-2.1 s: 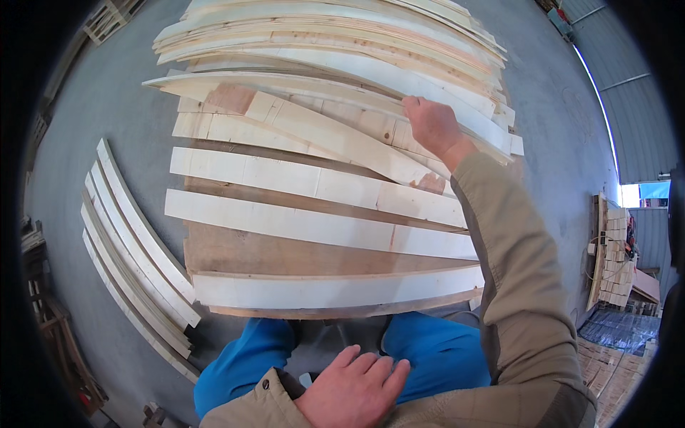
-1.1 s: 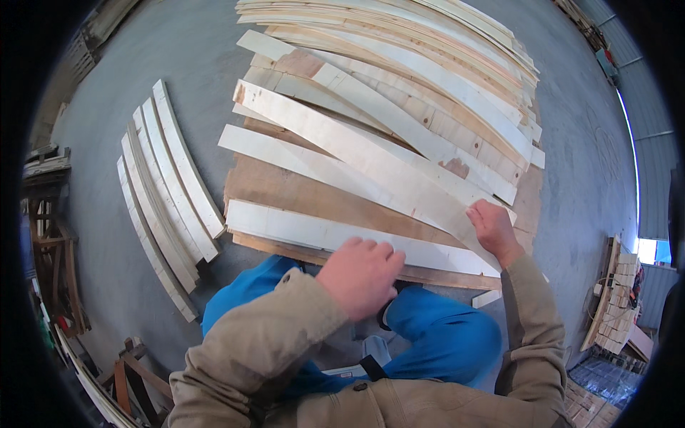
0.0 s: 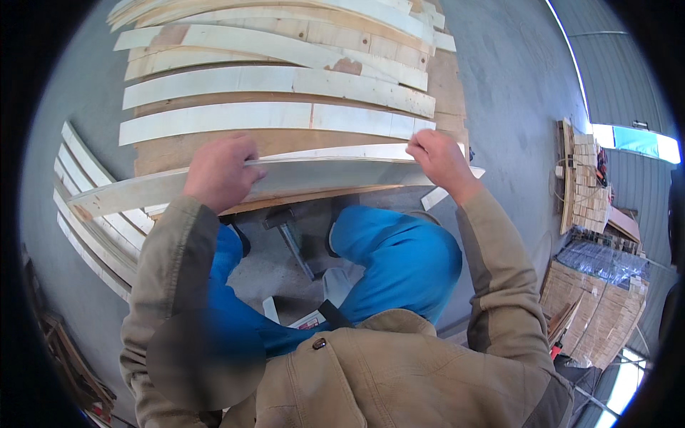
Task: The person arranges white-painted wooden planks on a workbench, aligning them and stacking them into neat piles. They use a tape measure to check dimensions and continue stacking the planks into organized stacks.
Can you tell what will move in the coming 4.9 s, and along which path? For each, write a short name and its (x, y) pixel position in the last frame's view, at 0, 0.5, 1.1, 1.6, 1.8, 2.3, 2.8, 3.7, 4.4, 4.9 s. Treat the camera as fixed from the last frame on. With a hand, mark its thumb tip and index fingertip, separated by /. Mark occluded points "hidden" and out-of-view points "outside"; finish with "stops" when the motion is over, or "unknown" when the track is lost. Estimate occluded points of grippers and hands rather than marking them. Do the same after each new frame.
white wooden plank with knots: (300, 174) (325, 185) (342, 232) (300, 196) (291, 210) (332, 195) (288, 178) (297, 225) (306, 227) (298, 130)
left hand: (258, 172)/(246, 164) (241, 183)/(230, 186) (223, 213)/(219, 218) (231, 204)/(215, 203) (221, 199)/(214, 206) (236, 204)/(239, 206) (244, 197)/(255, 158) (285, 247)/(285, 201) (261, 248)/(265, 209) (213, 202)/(204, 158)
right hand: (410, 149)/(413, 149) (371, 180)/(383, 141) (428, 222)/(433, 190) (418, 212)/(437, 177) (433, 201)/(454, 184) (407, 180)/(398, 173) (426, 187)/(415, 173) (406, 210)/(395, 192) (334, 294)/(328, 270) (340, 180)/(333, 149)

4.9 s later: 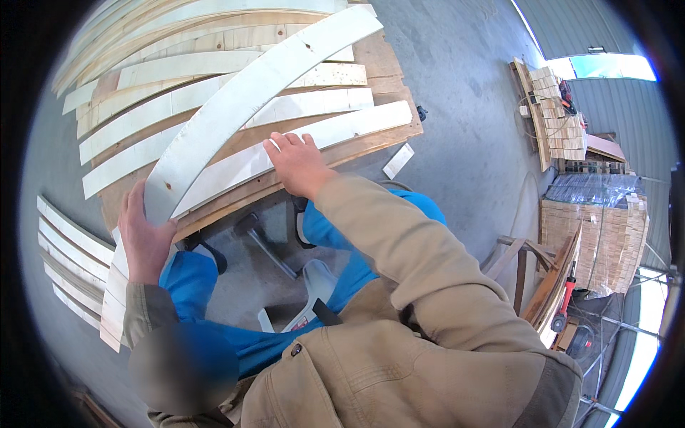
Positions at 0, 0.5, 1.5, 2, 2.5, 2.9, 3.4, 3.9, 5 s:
white wooden plank with knots: (209, 126) (215, 128) (275, 136) (287, 146) (285, 149) (272, 156) (282, 151) (258, 158) (258, 158)
white wooden plank: (273, 153) (279, 152) (325, 187) (333, 193) (332, 189) (315, 192) (317, 179) (300, 168) (236, 180)
left hand: (165, 222)/(148, 183) (164, 220)/(147, 181) (226, 179)/(225, 145) (250, 181)/(248, 148) (249, 185)/(246, 152) (251, 184)/(247, 151) (234, 180)/(224, 150) (224, 235)/(207, 188) (233, 188)/(238, 158)
right hand: (285, 169)/(269, 141) (270, 162)/(260, 144) (264, 209)/(263, 201) (270, 214)/(269, 206) (273, 209)/(271, 201) (276, 206)/(274, 195) (258, 203)/(256, 194) (247, 195)/(245, 186) (285, 179)/(278, 156)

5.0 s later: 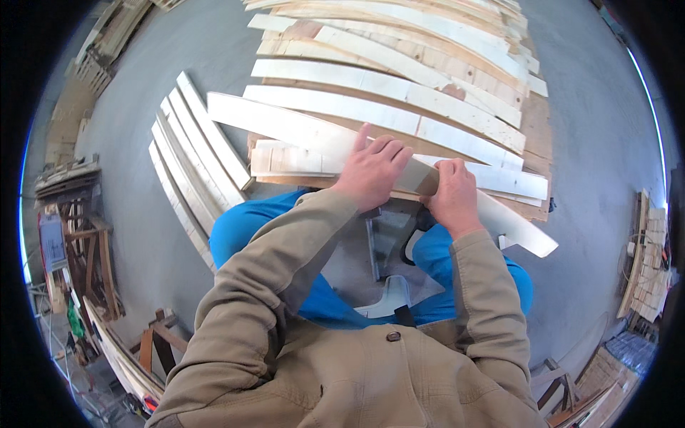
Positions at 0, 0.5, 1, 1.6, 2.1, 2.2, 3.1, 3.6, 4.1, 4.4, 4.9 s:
white wooden plank: (396, 169) (450, 121) (630, 142) (497, 153) (428, 173) (427, 174) (428, 171) (429, 170) (429, 173) (432, 177) hidden
stack of white wooden planks: hidden hidden hidden hidden hidden hidden (434, 181) (434, 181) (434, 181) (450, 173) (440, 178)
left hand: (392, 173)/(409, 154) (367, 178)/(370, 151) (389, 199)/(369, 133) (381, 175)/(388, 119) (345, 184)/(354, 156) (345, 184)/(355, 157) (345, 172)/(355, 147) (358, 180)/(363, 146) (359, 182)/(367, 148) (359, 183)/(366, 152) (359, 187)/(364, 165)
right hand: (432, 193)/(437, 172) (483, 162)/(490, 151) unknown

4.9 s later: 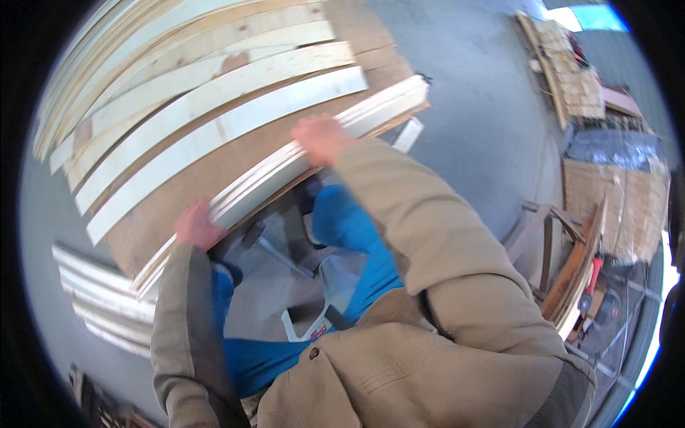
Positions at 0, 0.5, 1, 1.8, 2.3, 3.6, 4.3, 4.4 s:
stack of white wooden planks: (268, 174) (235, 180) (234, 179) (245, 171) (268, 158) (161, 293) (105, 398) (106, 390)
left hand: (221, 232)/(209, 208) (198, 215)/(189, 198) (208, 214)/(195, 198) (249, 196)/(230, 178) (238, 195)/(225, 179) (162, 278)/(136, 261) (97, 275)/(86, 271) (100, 281)/(92, 278)
right hand: (314, 151)/(306, 143) (302, 147)/(295, 140) (305, 153)/(298, 145) (308, 146)/(301, 143) (302, 148)/(297, 144) (503, 108)/(470, 57) unknown

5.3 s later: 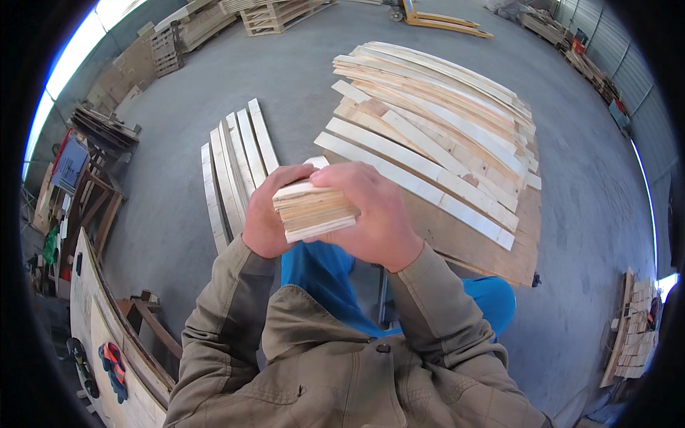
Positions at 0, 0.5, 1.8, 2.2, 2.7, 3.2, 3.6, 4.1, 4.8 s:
stack of white wooden planks: (312, 198) (330, 220) (361, 196) (364, 186) (357, 227) (315, 245) (317, 249) (290, 243) (308, 249)
small bundle of white wooden planks: hidden hidden hidden hidden hidden hidden hidden (336, 245) (321, 251)
left hand: (324, 219)/(309, 167) (335, 233)/(326, 195) (318, 214)/(356, 174) (328, 206)/(374, 152) (338, 230)/(370, 186) (308, 274)/(308, 240) (316, 280)/(314, 246) (311, 274)/(291, 227) (309, 279)/(295, 242)
right hand: (308, 233)/(320, 183) (321, 248)/(341, 184) (340, 218)/(385, 177) (341, 207)/(391, 166) (338, 253)/(376, 197) (311, 303)/(321, 249) (320, 304)/(331, 258) (334, 286)/(348, 227) (304, 301)/(322, 251)

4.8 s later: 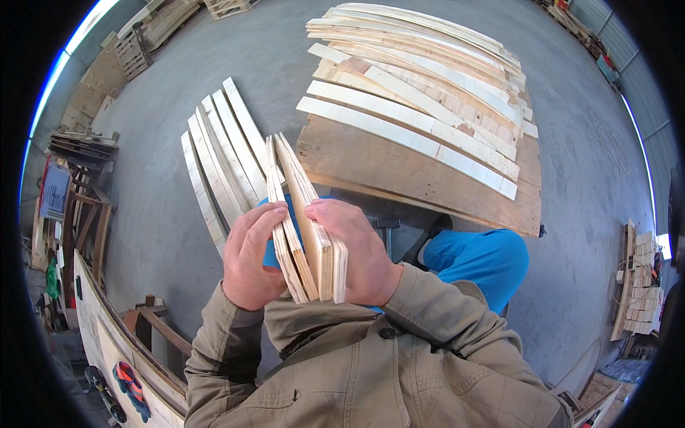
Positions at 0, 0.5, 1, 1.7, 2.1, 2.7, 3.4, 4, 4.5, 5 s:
stack of white wooden planks: (298, 214) (259, 216) (214, 204) (164, 210) (157, 230) (158, 250) (169, 225) (235, 209) (244, 221) (270, 222)
small bundle of white wooden planks: (314, 214) (323, 204) (333, 164) (372, 121) (370, 117) (362, 96) (232, 140) (239, 184) hidden hidden
left hand: (305, 249)/(282, 209) (293, 243)/(251, 194) (241, 222)/(195, 182) (180, 225)/(143, 196) (174, 245)/(132, 217) (177, 275)/(133, 243) (197, 243)/(156, 204) (275, 233)/(237, 190) (284, 247)/(232, 209) (300, 237)/(260, 208)
right hand: (302, 276)/(314, 212) (331, 244)/(329, 182) (352, 195)/(376, 126) (447, 124)/(467, 96) (465, 110)/(471, 97) (467, 68)/(470, 55) (272, 128)/(247, 119) (272, 210)/(252, 210) (267, 222)/(248, 213) (288, 200)/(288, 191)

